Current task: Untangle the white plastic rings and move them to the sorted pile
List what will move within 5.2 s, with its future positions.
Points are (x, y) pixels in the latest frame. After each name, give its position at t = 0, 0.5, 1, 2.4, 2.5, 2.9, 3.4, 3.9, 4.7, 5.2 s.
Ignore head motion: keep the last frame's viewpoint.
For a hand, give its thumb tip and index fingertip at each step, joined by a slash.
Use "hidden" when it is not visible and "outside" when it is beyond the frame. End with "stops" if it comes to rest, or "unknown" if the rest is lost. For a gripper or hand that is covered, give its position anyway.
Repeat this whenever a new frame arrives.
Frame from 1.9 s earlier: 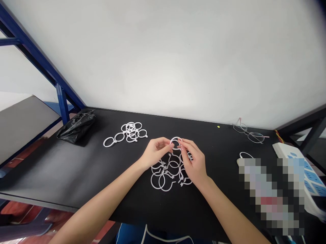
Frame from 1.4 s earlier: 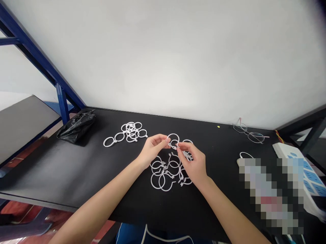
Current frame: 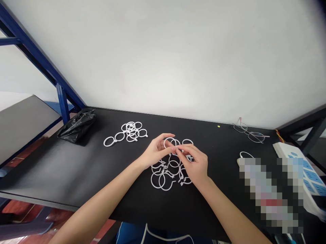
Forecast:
white plastic ring: (170, 144) (166, 147) (165, 148) (165, 148) (166, 148) (164, 146) (158, 140) (150, 135) (130, 129) (130, 129)
left hand: (176, 148)/(176, 137) (172, 146)/(171, 147) (171, 145)/(171, 147) (172, 145)/(170, 148) (172, 145)/(170, 148) (168, 142)/(170, 147) (166, 137)/(164, 135) (159, 130)/(152, 134) (131, 125)/(132, 123) (137, 126)/(137, 125)
right hand: (179, 150)/(175, 149) (176, 153)/(172, 151) (175, 153)/(174, 157) (175, 153)/(174, 158) (175, 153)/(174, 158) (179, 154)/(173, 151) (176, 151)/(171, 150) (172, 153)/(169, 154) (172, 154)/(168, 156) (171, 154)/(167, 156)

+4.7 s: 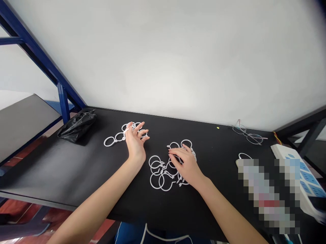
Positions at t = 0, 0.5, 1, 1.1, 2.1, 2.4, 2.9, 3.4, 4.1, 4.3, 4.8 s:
white plastic ring: (174, 146) (174, 146) (174, 146) (174, 146) (177, 157) (173, 157) (167, 161) (169, 159) (169, 164) (170, 169) (172, 172)
left hand: (132, 126)/(133, 123) (137, 126)/(138, 125) (148, 127)/(146, 122) (157, 131)/(156, 127) (170, 150)/(174, 145) (175, 150)/(173, 150) (173, 152)/(167, 157) (171, 150)/(171, 156) (172, 153)/(169, 158) (172, 153)/(168, 160) (171, 157)/(166, 162)
right hand: (172, 155)/(168, 156) (171, 155)/(168, 157) (171, 156)/(166, 156) (170, 157)/(164, 155) (178, 153)/(177, 158) (177, 151)/(177, 148) (172, 155)/(170, 155) (174, 154)/(172, 155) (170, 158)/(172, 158) (169, 161)/(172, 164) (172, 165)/(175, 167)

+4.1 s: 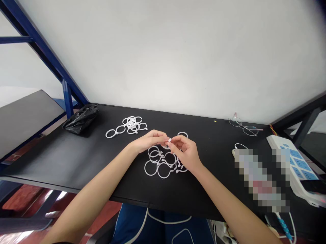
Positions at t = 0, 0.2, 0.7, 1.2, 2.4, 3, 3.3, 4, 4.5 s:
white plastic ring: (166, 144) (167, 147) (168, 147) (166, 144) (164, 140) stops
left hand: (169, 139)/(167, 145) (170, 139)/(166, 147) (168, 142)/(164, 148) (170, 137)/(164, 144) (172, 133)/(166, 141) (168, 135)/(168, 140) stops
right hand: (168, 144)/(170, 144) (167, 145)/(170, 149) (169, 148)/(173, 151) (170, 143)/(170, 146) (169, 142)/(171, 140) stops

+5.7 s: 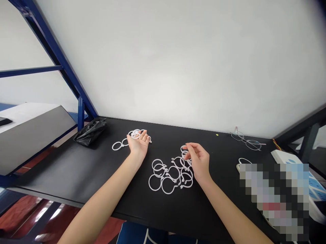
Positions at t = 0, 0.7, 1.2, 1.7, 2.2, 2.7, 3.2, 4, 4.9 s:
white plastic ring: (185, 149) (185, 150) (181, 153) (180, 152) (173, 147) (168, 144) (172, 149) (168, 150) (169, 149)
white plastic ring: hidden (185, 152) (182, 154) (181, 154) (175, 149) (181, 153) (173, 158) stops
left hand: (128, 135)/(139, 132) (161, 136)/(163, 139) (173, 146)/(174, 145) (179, 154)/(178, 148) (174, 148)/(172, 142) (170, 145)/(169, 139) (171, 145)/(173, 145) (168, 144)/(170, 145) (173, 143)/(176, 149)
right hand: (188, 144)/(186, 146) (188, 149)/(185, 149) (182, 147)/(184, 148) (182, 146)/(184, 147) (178, 153)/(178, 154) (183, 148)/(182, 148) (178, 151)/(177, 148) (175, 155)/(173, 155) (177, 154)/(173, 155)

